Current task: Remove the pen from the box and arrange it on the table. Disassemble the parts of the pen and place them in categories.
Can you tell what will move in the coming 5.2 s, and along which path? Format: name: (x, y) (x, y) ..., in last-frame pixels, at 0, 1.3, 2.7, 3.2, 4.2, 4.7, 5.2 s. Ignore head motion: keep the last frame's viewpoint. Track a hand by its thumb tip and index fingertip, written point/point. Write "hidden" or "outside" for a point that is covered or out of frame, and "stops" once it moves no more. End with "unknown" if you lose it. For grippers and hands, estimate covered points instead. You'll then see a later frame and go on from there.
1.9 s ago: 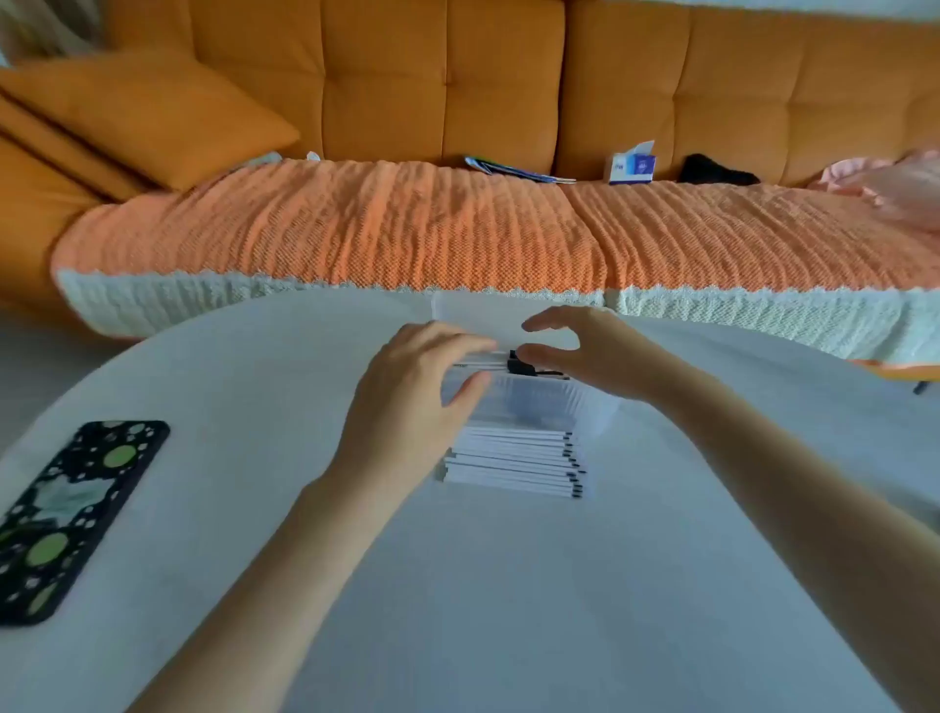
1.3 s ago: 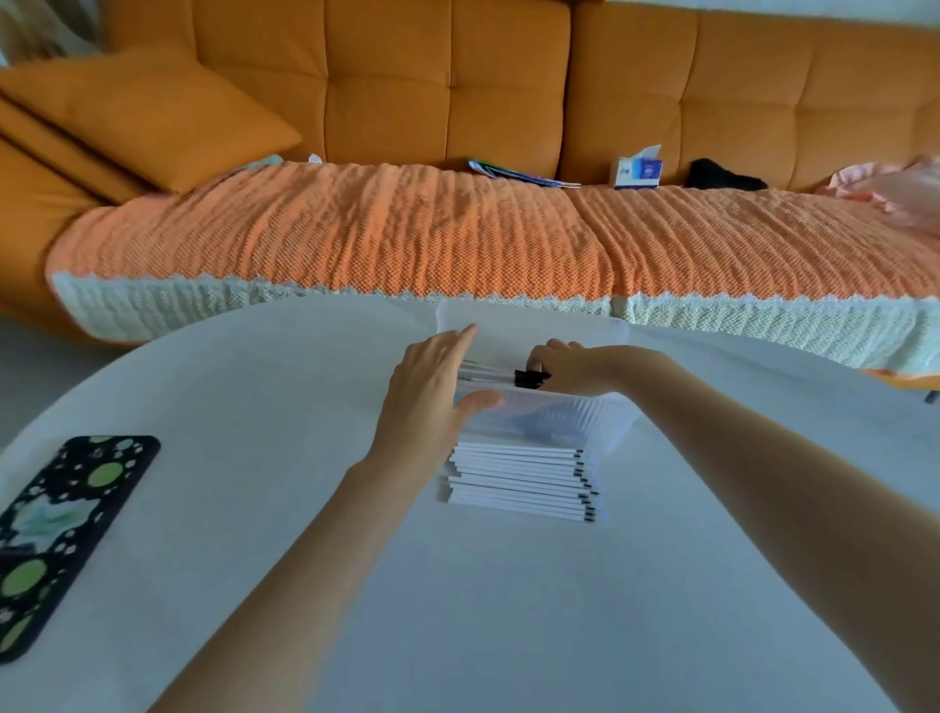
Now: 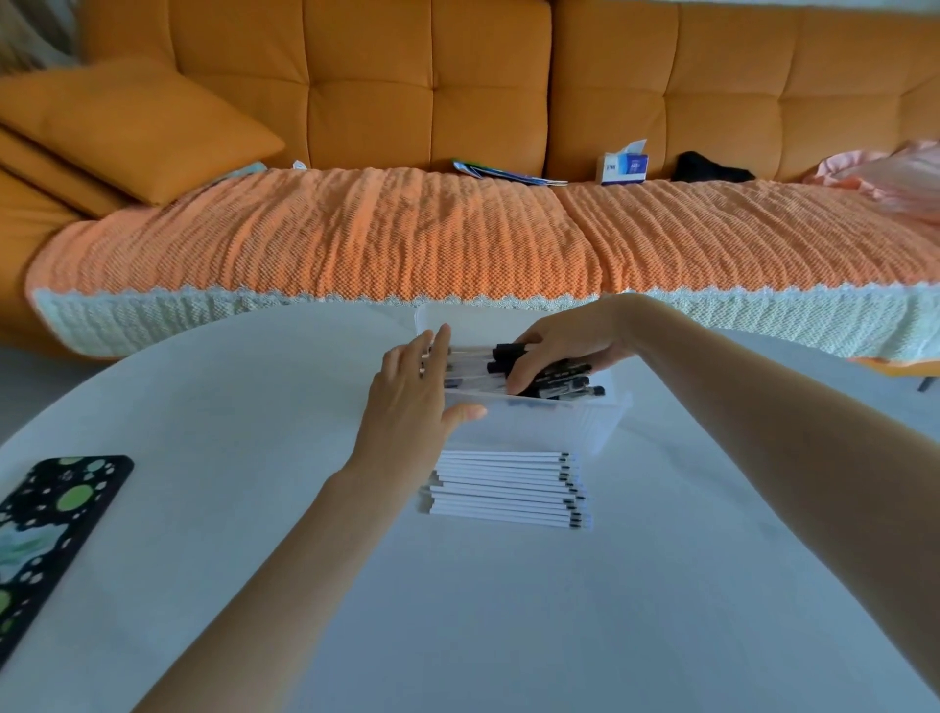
bunch of black-capped pens: (507, 373) (511, 613) (545, 657) stops
clear pen with black grip: hidden hidden (525, 530) (527, 554) (543, 558) (537, 552) (533, 544)
clear pen cap with black clip: hidden hidden (582, 527) (600, 555) (645, 620) stops
small metal pen cone: hidden hidden hidden hidden (600, 567) (604, 559) (611, 544)
left hand: (485, 399)/(446, 316) (521, 652)/(527, 525) (588, 546)/(569, 515) (592, 550)/(586, 531) (591, 578)/(580, 551) (586, 576)/(577, 532) (586, 557)/(560, 534)
right hand: (508, 391)/(508, 392) (537, 638)/(510, 548) (594, 507)/(588, 513) (588, 552)/(595, 550) (603, 563)/(594, 558) (597, 557)/(602, 554) (601, 550)/(604, 541)

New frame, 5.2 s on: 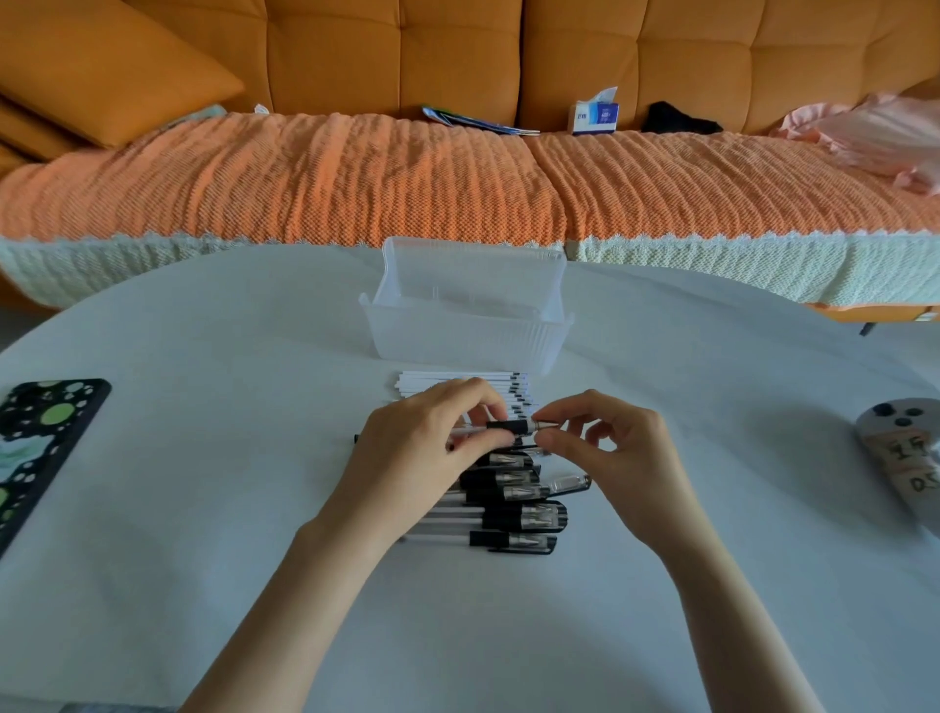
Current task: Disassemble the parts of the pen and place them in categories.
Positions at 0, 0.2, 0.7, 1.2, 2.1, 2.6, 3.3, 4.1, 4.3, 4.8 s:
clear pen with black grip: (476, 429) (476, 434) (466, 425) (477, 427) (456, 415) (446, 412) (440, 412) (415, 385) (399, 373) (398, 376)
small metal pen cone: (540, 426) (542, 428) (570, 450) (576, 468) stops
white pen refill: hidden hidden (531, 411) (545, 413) (663, 488) (650, 489) stops
white pen refill: hidden hidden hidden hidden hidden hidden (506, 411) (529, 361) (524, 371) (523, 372)
left hand: (518, 435)/(497, 418) (523, 447)/(504, 418) (501, 432)/(487, 420) (519, 434)/(504, 424) (492, 422)/(481, 412) (481, 418)/(470, 406) (475, 417)/(464, 407) (447, 386)/(442, 381) (431, 376)/(426, 370) (430, 381)/(427, 373)
right hand: (535, 435)/(535, 425) (536, 436)/(536, 424) (562, 451)/(563, 452) (556, 422)/(554, 413) (647, 408)/(646, 413) (567, 394)/(561, 389) (529, 408)/(525, 403) (602, 387)/(590, 392) (601, 391)/(587, 393) (595, 392)/(582, 394)

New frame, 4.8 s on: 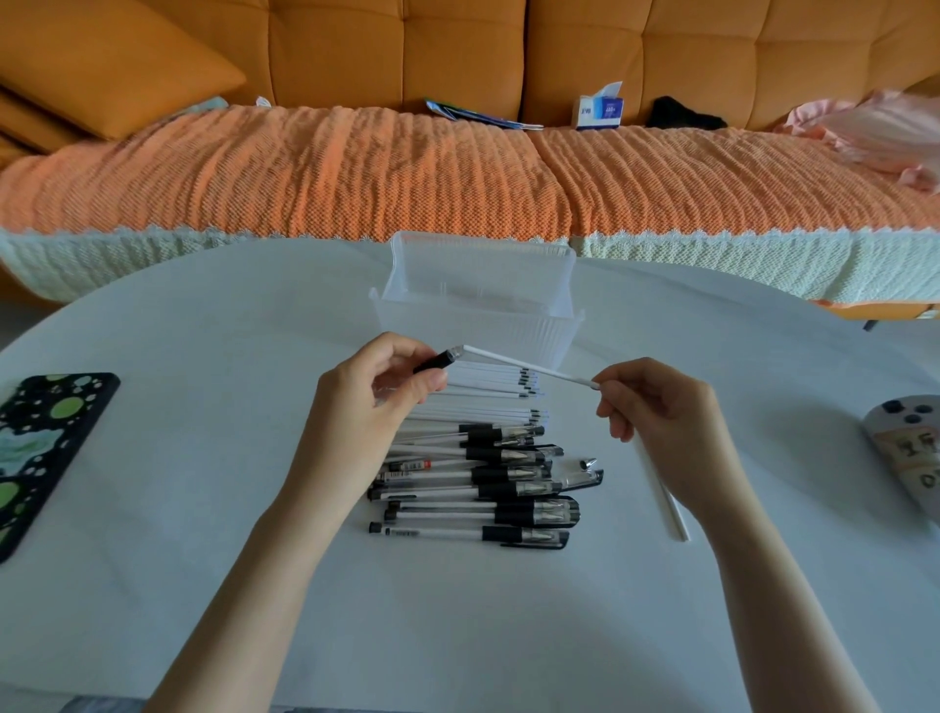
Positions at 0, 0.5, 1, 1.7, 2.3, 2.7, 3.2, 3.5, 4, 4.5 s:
clear pen with black grip: (411, 370) (404, 390) (448, 411) (462, 433) (445, 421) (446, 421) (452, 422) (453, 424) (460, 426) (465, 437)
small metal pen cone: (587, 463) (587, 463) (587, 463) (587, 463) (587, 463) (587, 463) (580, 464) (584, 463) (577, 420) (538, 430)
white pen refill: (535, 368) (517, 394) (512, 404) (510, 426) (511, 405) (511, 402) (514, 404) (515, 408) (528, 417) hidden
tiny translucent tip protector: hidden hidden hidden (529, 428) (589, 441) (581, 443) stops
left hand: (443, 376)/(441, 368) (440, 403)/(435, 390) (489, 423)/(489, 401) (522, 426)/(514, 428) (506, 411)/(499, 411) (490, 417)/(506, 408) (499, 423)/(502, 411) (500, 424)/(506, 413) (510, 432)/(516, 416) (517, 448)/(520, 424)
right hand: (607, 387)/(595, 389) (605, 395)/(591, 398) (555, 411)/(547, 402) (527, 425)/(529, 433) (590, 442)/(588, 440) (597, 438)/(582, 432) (580, 465)/(573, 467) (587, 468)/(574, 460) (575, 429)/(575, 421) (535, 437)/(533, 425)

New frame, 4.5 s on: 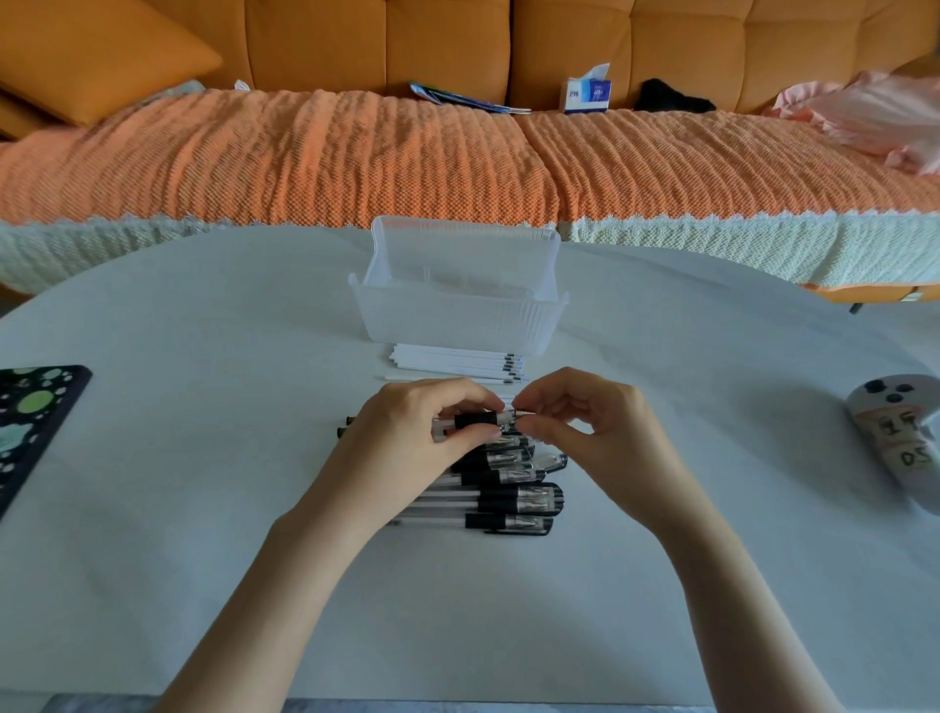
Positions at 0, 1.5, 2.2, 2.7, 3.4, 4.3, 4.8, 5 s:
clear pen with black grip: (446, 423) (450, 421) (446, 402) (435, 402) (447, 413) (465, 423) (442, 395) (433, 302)
clear pen cap with black clip: (548, 465) (548, 465) (548, 465) (548, 465) (557, 450) (555, 417) (517, 392) (502, 293)
small metal pen cone: (520, 415) (517, 414) (526, 388) (520, 386) (529, 401) hidden hidden hidden
left hand: (499, 434)/(502, 410) (503, 434)/(497, 415) (478, 409)/(478, 396) (468, 405)/(471, 393) (476, 420)/(478, 405) (490, 429)/(501, 420) (471, 402)/(474, 392) (443, 304)/(459, 290)
right hand: (517, 422)/(515, 410) (516, 394)/(515, 429) (588, 390)/(579, 391) (584, 424)/(575, 419) (561, 458)/(562, 443) (546, 428)/(554, 408) (529, 429)/(534, 392) (521, 427)/(512, 426)

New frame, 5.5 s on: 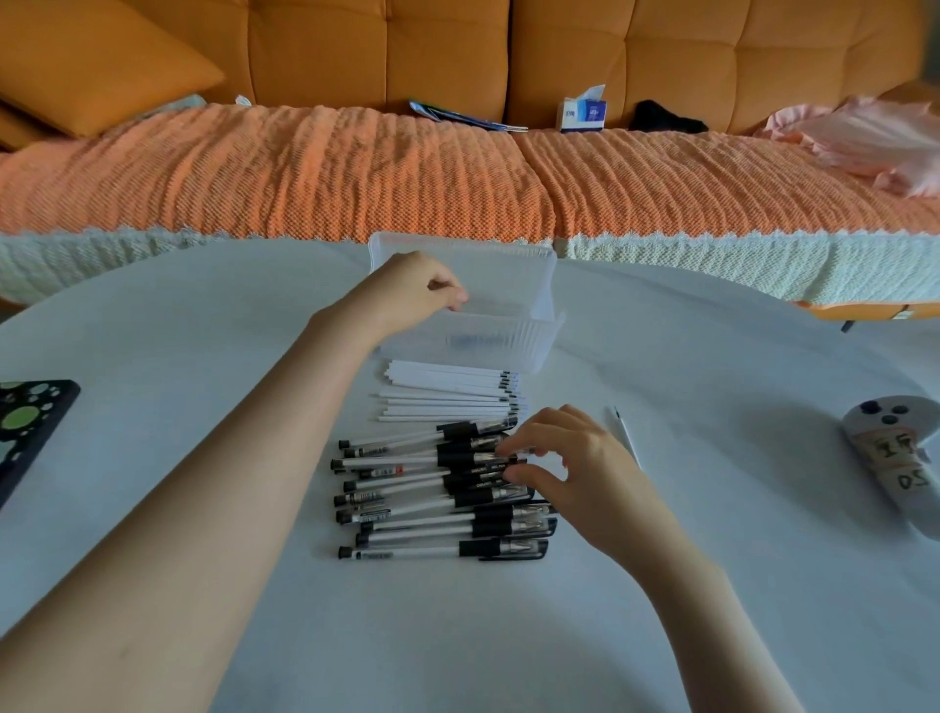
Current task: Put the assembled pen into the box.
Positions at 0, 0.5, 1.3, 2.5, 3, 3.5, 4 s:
clear pen cap with black clip: hidden hidden (526, 443) (550, 486) stops
left hand: (463, 294)/(462, 305) (495, 442)/(511, 438) (522, 443)/(503, 456) (519, 465)/(512, 451) (520, 458)/(510, 462) (514, 474)/(502, 438) (509, 454)/(505, 441)
right hand: (505, 465)/(494, 450) (503, 460)/(506, 462) (520, 452)/(520, 445) (522, 454)/(517, 462) (524, 453)/(525, 455) (529, 454)/(532, 452) (527, 453)/(532, 445)

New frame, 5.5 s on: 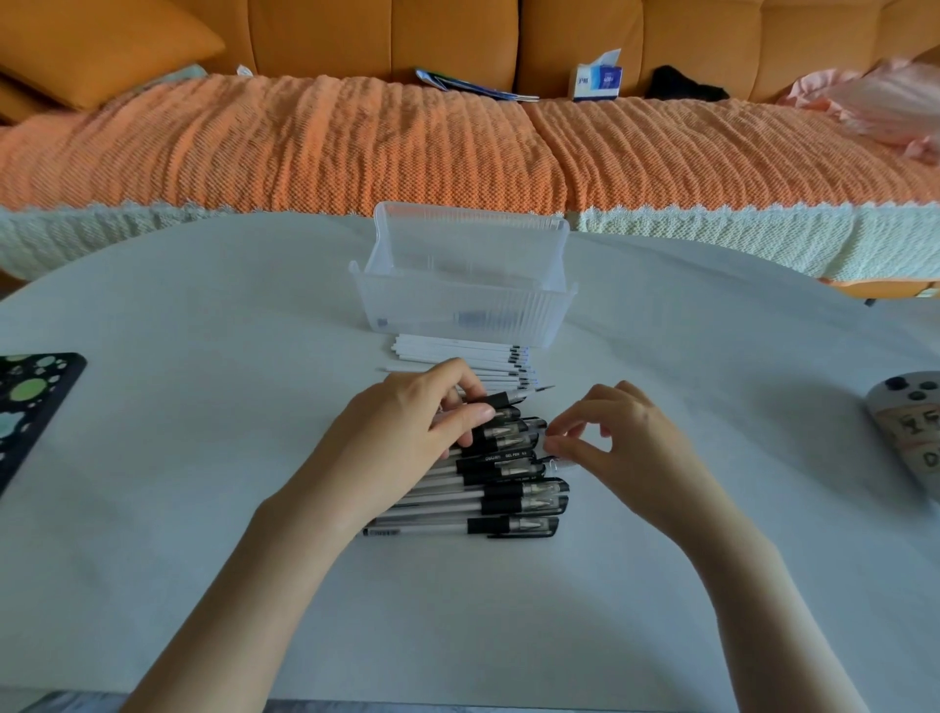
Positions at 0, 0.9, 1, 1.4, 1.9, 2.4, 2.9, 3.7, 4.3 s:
clear pen with black grip: (470, 404) (483, 415) (483, 413) (477, 412) (458, 409) (444, 404) (385, 356) (389, 392) (439, 423)
white pen refill: (535, 390) (725, 421) (710, 446) (663, 462) (666, 474) (669, 490) (674, 511) (674, 511) hidden
white pen refill: hidden hidden hidden hidden (504, 393) (496, 359) (509, 345) (488, 391) (496, 406)
left hand: (491, 407)/(482, 409) (506, 423)/(496, 423) (504, 421)/(492, 423) (495, 421)/(486, 419) (476, 415)/(464, 414) (469, 409)/(461, 406) (399, 356)/(400, 357) (420, 401)/(418, 387) (506, 416)/(489, 414)
right hand: (540, 440)/(543, 441) (722, 330)/(704, 349) (695, 357)/(689, 383) (651, 380)/(657, 394) (524, 393)/(515, 385) (561, 373)/(562, 376) (578, 375)/(568, 368) (562, 386)/(547, 386) (509, 411)/(507, 393)

